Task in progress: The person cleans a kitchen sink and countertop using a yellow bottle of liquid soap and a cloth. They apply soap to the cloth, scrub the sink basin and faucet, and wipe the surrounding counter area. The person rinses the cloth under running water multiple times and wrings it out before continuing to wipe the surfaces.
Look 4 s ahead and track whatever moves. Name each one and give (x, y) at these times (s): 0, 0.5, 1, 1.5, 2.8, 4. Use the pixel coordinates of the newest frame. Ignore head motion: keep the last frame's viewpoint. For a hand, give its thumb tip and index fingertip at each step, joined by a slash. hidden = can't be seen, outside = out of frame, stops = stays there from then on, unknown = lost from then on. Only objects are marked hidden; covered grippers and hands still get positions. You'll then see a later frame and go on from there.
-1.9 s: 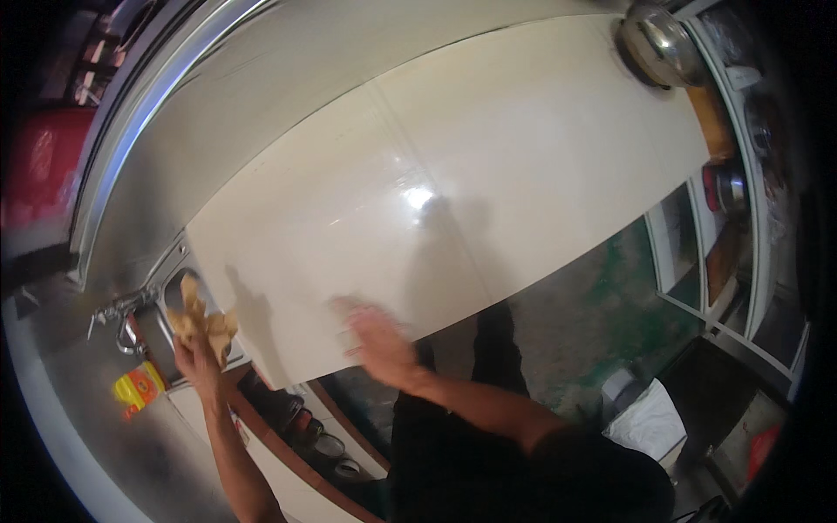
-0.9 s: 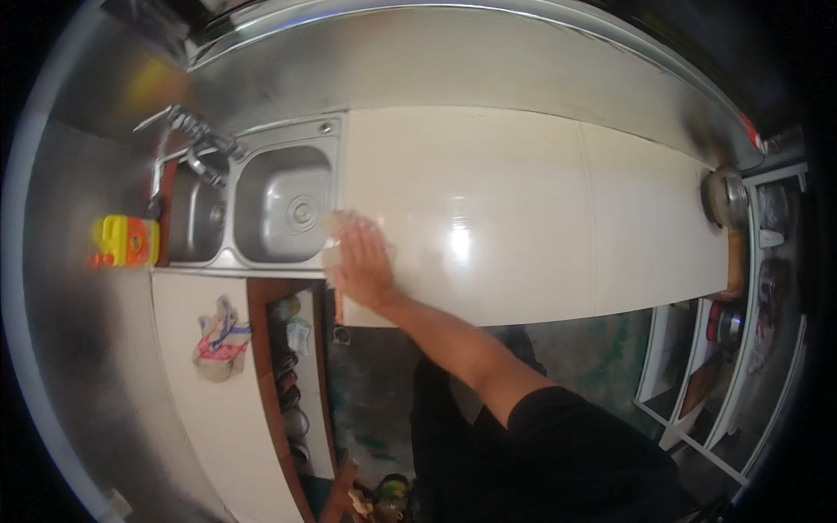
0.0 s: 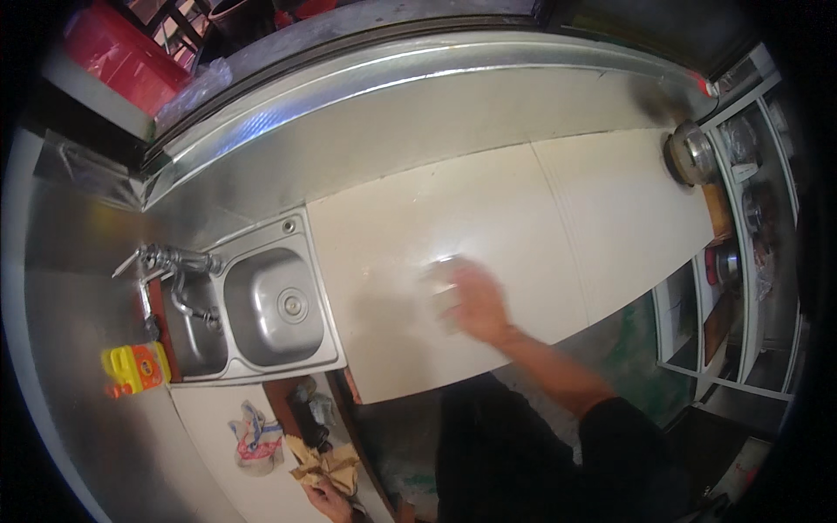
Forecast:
yellow cloth: (324, 467) (340, 485) (325, 490) (279, 410) (260, 358) (246, 353)
small grey-beige rag: (449, 288) (386, 224) (453, 215) (309, 233) (305, 307) (325, 321)
left hand: (321, 481)/(318, 474) (339, 487)/(335, 486) (317, 488)/(316, 484) (276, 424)/(276, 416) (253, 358)/(261, 348) (235, 357)/(244, 343)
right hand: (452, 300)/(454, 265) (381, 245)/(391, 213) (457, 232)/(460, 202) (314, 248)/(311, 225) (309, 282)/(305, 286) (332, 296)/(324, 302)

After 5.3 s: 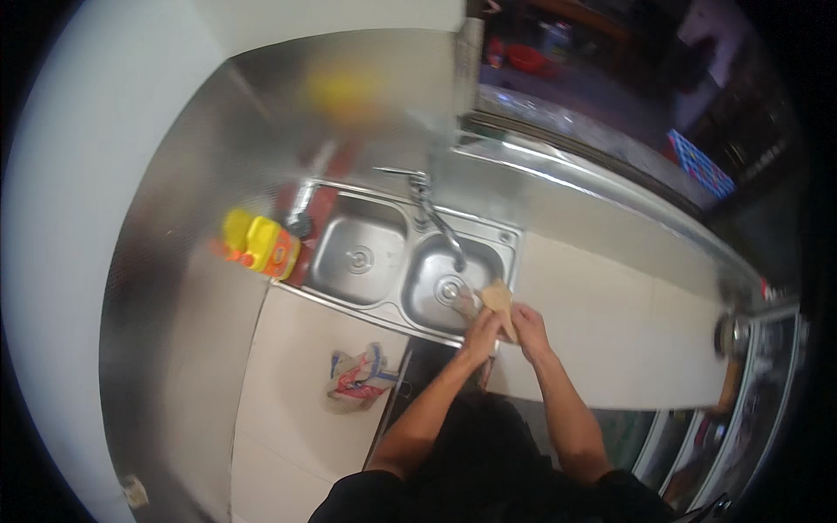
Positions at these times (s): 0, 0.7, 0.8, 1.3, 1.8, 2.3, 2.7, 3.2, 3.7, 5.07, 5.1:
yellow cloth: (498, 305) (574, 324) (580, 312) (564, 335) (575, 333) (535, 341) (520, 318) (456, 327) (364, 264) (437, 261) (438, 260)
left hand: (498, 313)/(503, 307) (527, 304)/(535, 299) (526, 293)/(544, 293) (523, 316)/(526, 309) (525, 318)/(525, 311) (498, 333)/(503, 325) (466, 323)/(467, 314) (430, 325)/(433, 324) (343, 265)/(348, 260) (428, 269)/(426, 255) (430, 268)/(426, 253)
right hand: (513, 307)/(503, 309) (618, 288)/(606, 283) (633, 285)/(615, 272) (606, 327)/(600, 331) (621, 327)/(618, 312) (585, 336)/(580, 322) (561, 329)/(560, 319) (487, 314)/(489, 313) (450, 308)/(450, 299) (449, 297)/(452, 292) (452, 296)/(455, 292)

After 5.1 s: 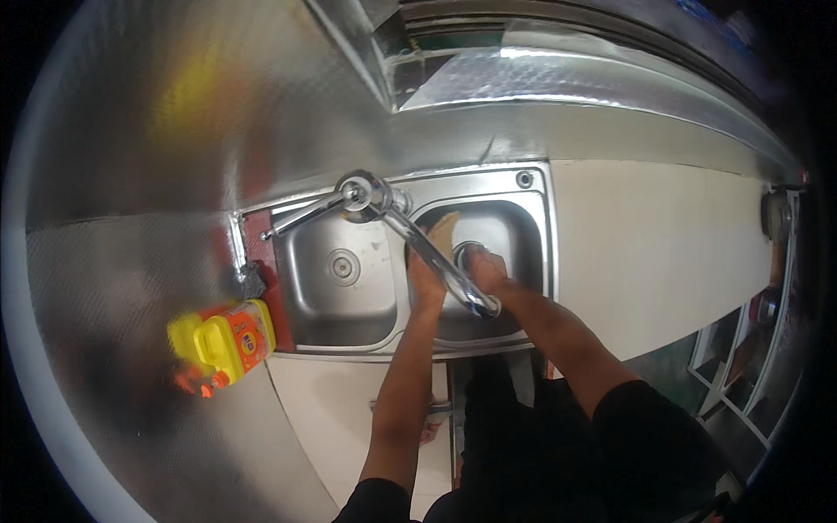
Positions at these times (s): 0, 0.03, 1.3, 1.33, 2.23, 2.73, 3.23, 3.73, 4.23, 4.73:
small grey-beige rag: hidden hidden hidden hidden (496, 283) (483, 302) hidden hidden hidden hidden
round metal sink drain stopper: (468, 255) (469, 256) (436, 260) (436, 258) (276, 241) (370, 270) (444, 258) (477, 276) (473, 280) (474, 285)
chrome faucet with lever handle: (371, 200) (371, 200) (371, 200) (371, 200) (371, 200) (371, 200) (371, 200) (385, 213) (382, 206) (361, 194)
left hand: (433, 252)/(422, 234) (435, 250)/(422, 231) (456, 322)/(448, 309) (455, 321)/(446, 308) (274, 253)/(274, 244) (377, 271)/(383, 276) (455, 265)/(457, 271) (486, 282)/(486, 287) (481, 286)/(483, 293) (479, 290)/(481, 298)
right hand: (471, 264)/(472, 255) (474, 262)/(476, 254) (435, 263)/(438, 260) (436, 262)/(439, 259) (501, 256)/(487, 261) (493, 263)/(481, 265) (372, 225)/(367, 187) (355, 199)/(361, 193) (346, 202)/(358, 178) (484, 272)/(485, 253)

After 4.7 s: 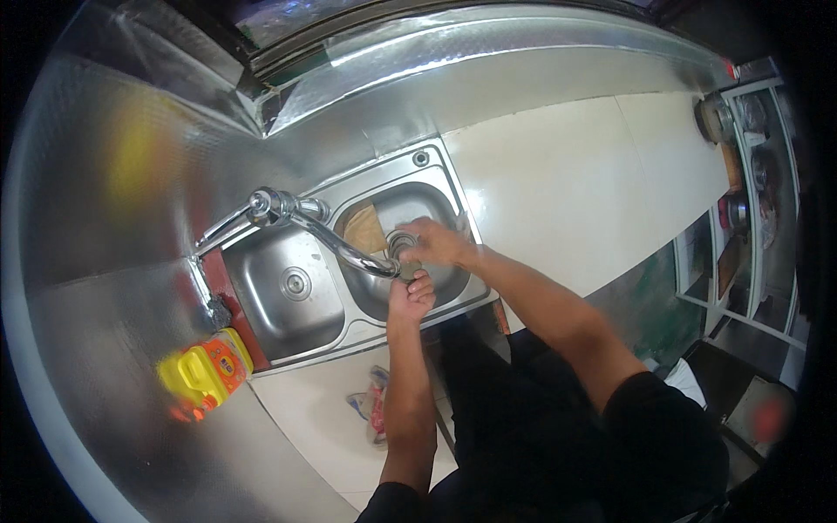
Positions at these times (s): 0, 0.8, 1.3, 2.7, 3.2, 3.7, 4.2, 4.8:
small grey-beige rag: hidden (433, 288) (430, 293) hidden hidden (435, 289) (448, 289) (428, 256)
left hand: (411, 268)/(414, 275) (396, 270)/(410, 273) (401, 266)/(401, 262) (401, 264)/(403, 263) (402, 262)/(402, 262) (406, 263)/(403, 258) (413, 263)/(417, 267) (411, 262)/(405, 267)
right hand: (404, 249)/(402, 233) (412, 262)/(415, 263) (411, 262)/(414, 267) (422, 285)/(412, 267) (408, 256)/(420, 257) (417, 258)/(419, 261) (418, 255)/(423, 262) (421, 244)/(426, 243)

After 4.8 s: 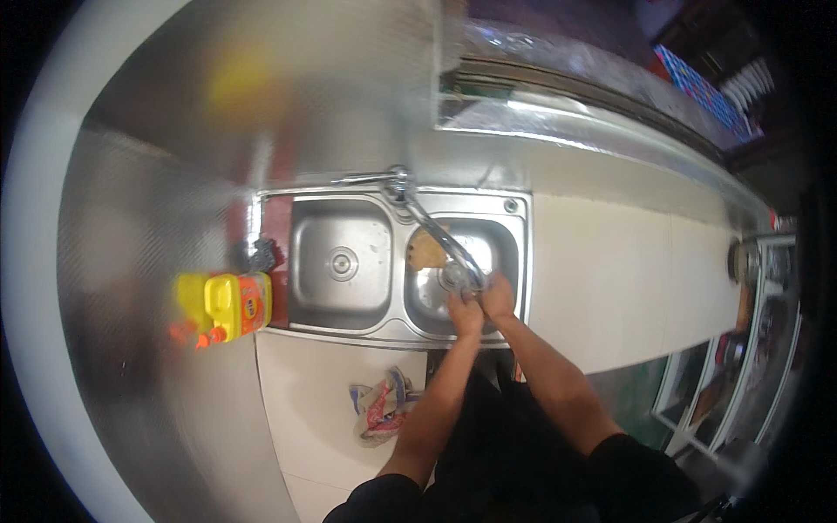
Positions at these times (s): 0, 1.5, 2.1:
small grey-beige rag: (483, 290) (497, 292) (466, 287)
round metal sink drain stopper: (469, 288) (289, 214) (277, 218)
left hand: (464, 289)/(454, 291) (297, 217)/(294, 215) (463, 290)/(465, 287)
right hand: (483, 277)/(485, 279) (495, 269)/(488, 273) (473, 271)/(465, 266)

